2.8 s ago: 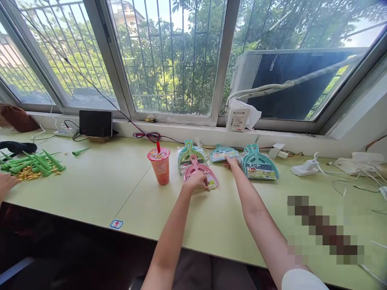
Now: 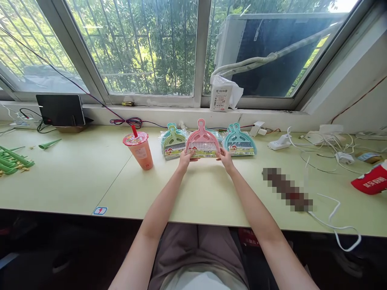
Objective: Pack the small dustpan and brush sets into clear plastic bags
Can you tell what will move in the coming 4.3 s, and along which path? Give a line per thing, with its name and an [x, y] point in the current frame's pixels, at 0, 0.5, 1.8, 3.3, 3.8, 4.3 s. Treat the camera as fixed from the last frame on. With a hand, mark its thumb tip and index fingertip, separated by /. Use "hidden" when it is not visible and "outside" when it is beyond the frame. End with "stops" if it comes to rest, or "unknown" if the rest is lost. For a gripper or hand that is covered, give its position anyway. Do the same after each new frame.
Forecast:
pink bagged dustpan set: [203, 143] [204, 146] [203, 145] [191, 140] [209, 135] [210, 134]
left hand: [196, 150]/[195, 148] [200, 154]/[197, 151] [197, 150]/[188, 145] [180, 149]/[178, 145] [170, 147]/[164, 145] [165, 149]/[162, 149]
right hand: [215, 151]/[215, 148] [210, 154]/[213, 148] [216, 151]/[214, 149] [200, 151]/[199, 152] [215, 139]/[215, 141] [206, 144]/[205, 149]

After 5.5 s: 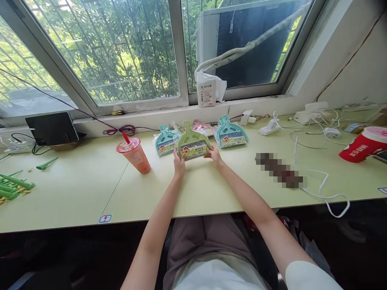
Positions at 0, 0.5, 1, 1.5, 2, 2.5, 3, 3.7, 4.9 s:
green bagged dustpan set: [193, 143] [190, 145] [189, 147] [188, 146] [182, 147] [168, 144] [167, 142] [168, 139] [171, 143]
right hand: [206, 148]/[208, 148] [198, 153]/[202, 149] [197, 152]/[199, 151] [201, 150]/[201, 149] [196, 150]/[196, 150] [182, 145]/[183, 142] [181, 144]/[183, 140] [181, 142]/[183, 138] unknown

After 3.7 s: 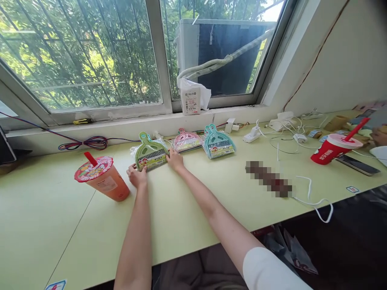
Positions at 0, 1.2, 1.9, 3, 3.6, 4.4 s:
green bagged dustpan set: [151, 155] [158, 168] stops
teal dustpan: [218, 143] hidden [186, 166] [186, 163] [195, 168] [212, 148]
small teal hand brush: [218, 143] hidden [186, 164] [187, 163] [196, 167] [211, 147]
colorful printed label card: [221, 151] hidden [194, 178] [200, 170] [211, 170] [221, 156]
clear plastic bag: [218, 145] hidden [187, 168] [185, 165] [179, 167] [151, 153]
left hand: [145, 168]/[135, 165] [186, 174]/[192, 171] [182, 167]/[180, 165] [161, 162]/[165, 159] [169, 166]/[167, 168] [149, 164]/[149, 166]

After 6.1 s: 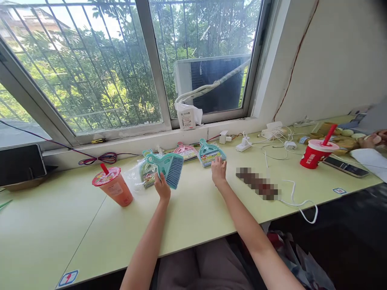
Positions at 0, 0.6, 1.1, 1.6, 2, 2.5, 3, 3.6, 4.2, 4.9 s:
teal dustpan: [169, 168] [188, 174] [171, 167] [182, 193] [181, 194] [181, 193] [178, 182] [191, 189] stops
small teal hand brush: [171, 169] [192, 175] [189, 180] [210, 188] [210, 190] [211, 189] [197, 190] [191, 190] stops
left hand: [161, 174]/[163, 173] [184, 182]/[181, 177] [164, 175]/[164, 175] [173, 183]/[167, 188] [171, 184]/[170, 187] [174, 184]/[173, 186] [170, 174]/[171, 178] [185, 179]/[184, 181] [184, 179]/[184, 182] [185, 184]/[186, 182]
right hand: [214, 165]/[210, 165] [186, 180]/[188, 172] [191, 176]/[189, 172] [201, 176]/[208, 180] [202, 177]/[208, 181] [209, 179]/[208, 177] [196, 175]/[196, 173] [191, 178]/[191, 178] [190, 180]/[191, 178] [201, 167]/[201, 171]

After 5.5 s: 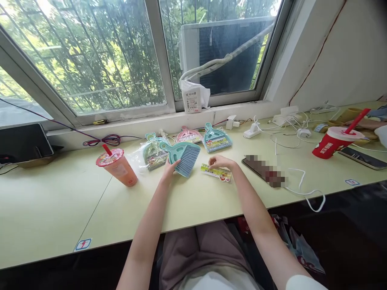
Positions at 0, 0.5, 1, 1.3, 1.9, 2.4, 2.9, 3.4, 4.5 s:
teal dustpan: [183, 157] [187, 156] [186, 155] [185, 154] [193, 149] [193, 148] [201, 145] [196, 151] [191, 157]
small teal hand brush: [184, 158] [187, 155] [186, 154] [185, 153] [193, 147] [193, 147] [201, 143] [195, 151] [191, 157]
colorful printed label card: [216, 172] [193, 161] [189, 159] [187, 158] [194, 151] [196, 149] [205, 148] [198, 152] [190, 158]
clear plastic bag: [144, 157] [144, 157] [144, 157] [144, 157] [144, 156] [148, 155] [158, 147] [160, 149] [155, 154]
left hand: [180, 158]/[175, 153] [187, 162]/[180, 155] [187, 163]/[178, 154] [186, 162]/[177, 153] [160, 159]/[162, 155] [166, 159]/[160, 148] [173, 160]/[179, 159] [154, 161]/[160, 156] [166, 161]/[170, 155]
right hand: [208, 169]/[210, 166] [196, 155]/[201, 159] [198, 152]/[202, 152] [192, 159]/[195, 156] [201, 154]/[203, 151] [201, 154]/[204, 151] [206, 151]/[209, 149] [202, 156]/[206, 153] [201, 159]/[202, 155]

